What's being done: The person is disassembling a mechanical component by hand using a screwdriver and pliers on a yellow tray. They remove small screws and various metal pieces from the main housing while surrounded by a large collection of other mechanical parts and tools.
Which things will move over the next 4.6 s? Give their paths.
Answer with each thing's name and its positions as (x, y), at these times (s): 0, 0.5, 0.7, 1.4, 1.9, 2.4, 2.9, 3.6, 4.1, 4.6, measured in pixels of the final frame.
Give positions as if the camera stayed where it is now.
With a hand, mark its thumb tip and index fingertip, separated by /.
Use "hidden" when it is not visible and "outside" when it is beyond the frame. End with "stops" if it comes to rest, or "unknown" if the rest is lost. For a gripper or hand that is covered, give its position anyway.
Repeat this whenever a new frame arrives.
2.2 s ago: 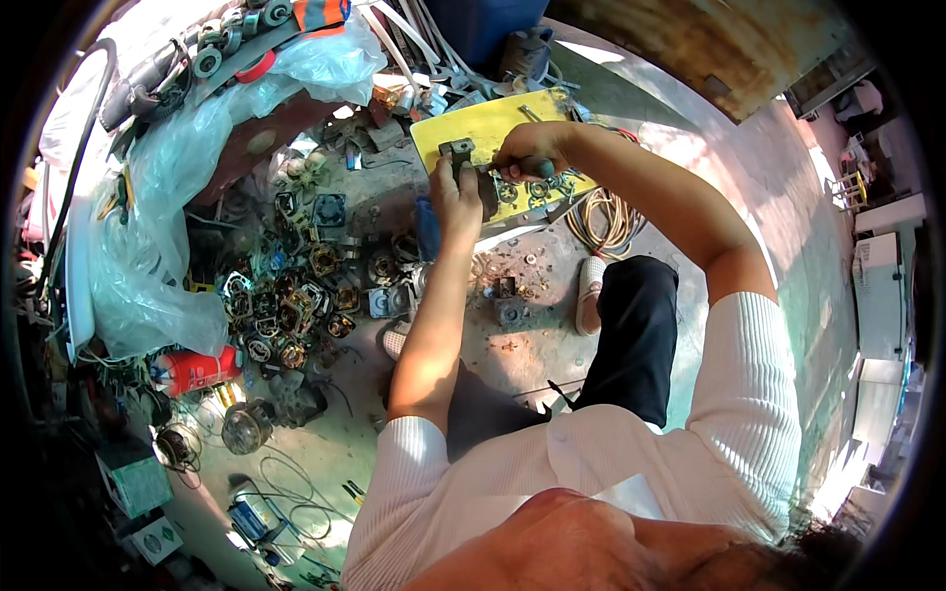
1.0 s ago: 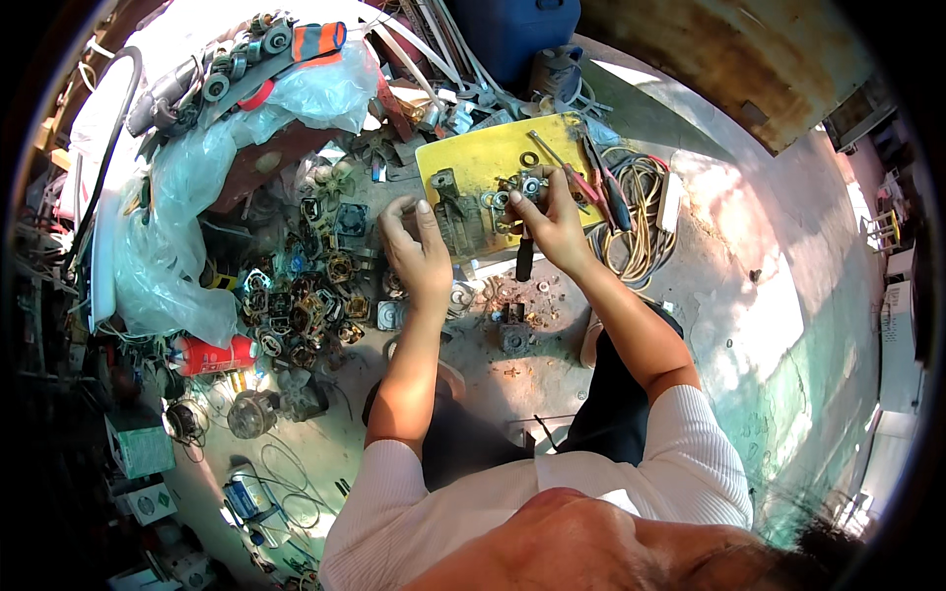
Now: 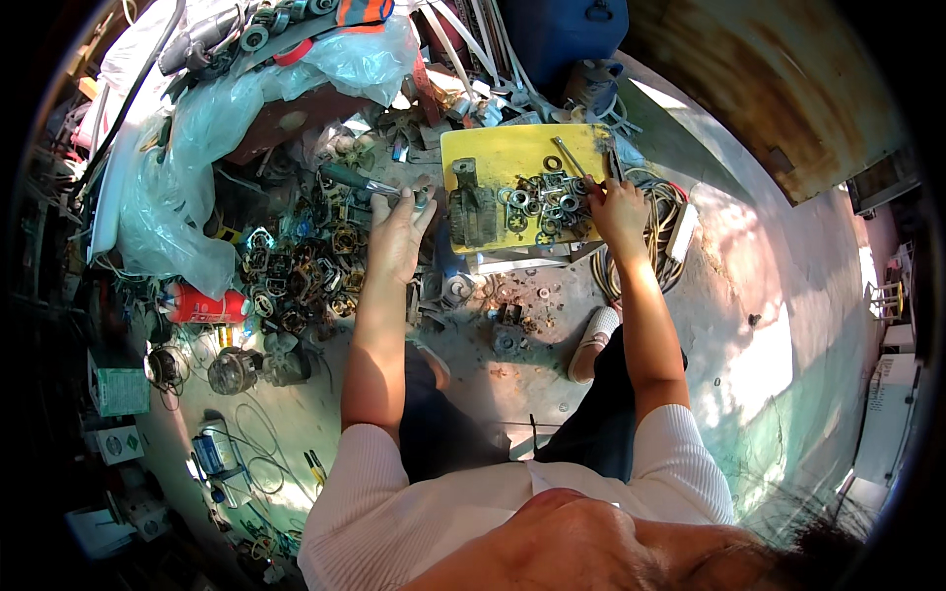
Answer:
green-handled screwdriver: (359, 180) (371, 169) (387, 155) (391, 162) (394, 160) (405, 154) (402, 146) (431, 157) (428, 155) (423, 155)
red-handled screwdriver: (579, 171) (588, 149) (570, 184) (549, 196) (549, 190) (554, 197) (554, 197) stops
left hand: (407, 189)/(403, 178) (425, 194)/(406, 174) (429, 193)/(413, 171) (434, 194)/(424, 179) (439, 195)/(427, 177) (440, 201)/(435, 180) (427, 186)/(425, 186) (469, 209)/(446, 199) (468, 207)/(447, 192) (468, 207)/(445, 190)
right hand: (592, 197)/(608, 190) (621, 165)/(613, 164) (623, 173)/(612, 178) (595, 181)/(583, 196) (597, 181)/(586, 180) (613, 193)/(596, 194) (617, 184)/(599, 202) (601, 169)/(584, 182) (601, 188)/(598, 187) (602, 191)/(602, 175)

